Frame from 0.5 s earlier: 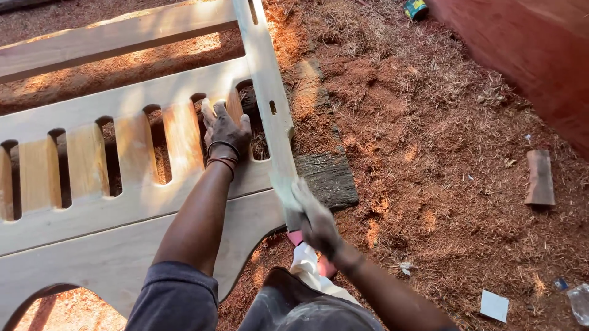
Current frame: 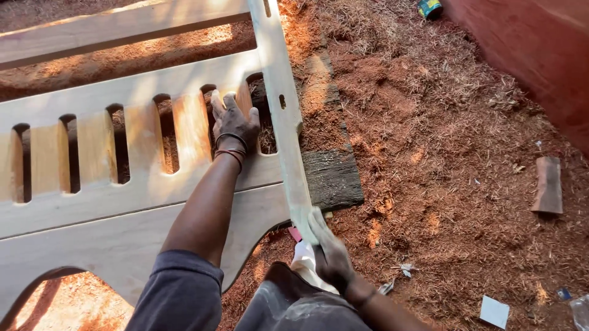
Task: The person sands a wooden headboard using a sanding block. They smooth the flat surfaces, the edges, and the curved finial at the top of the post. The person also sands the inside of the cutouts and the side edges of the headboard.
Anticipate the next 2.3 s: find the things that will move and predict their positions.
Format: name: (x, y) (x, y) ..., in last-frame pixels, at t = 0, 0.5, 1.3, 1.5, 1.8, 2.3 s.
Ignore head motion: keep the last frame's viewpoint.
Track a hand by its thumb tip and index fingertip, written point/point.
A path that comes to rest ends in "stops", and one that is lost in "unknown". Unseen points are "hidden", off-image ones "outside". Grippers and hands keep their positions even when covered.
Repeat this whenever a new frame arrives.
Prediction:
right hand: (314, 237)/(312, 215) (318, 242)/(315, 218) (312, 236)/(306, 214) (308, 228)/(305, 206) stops

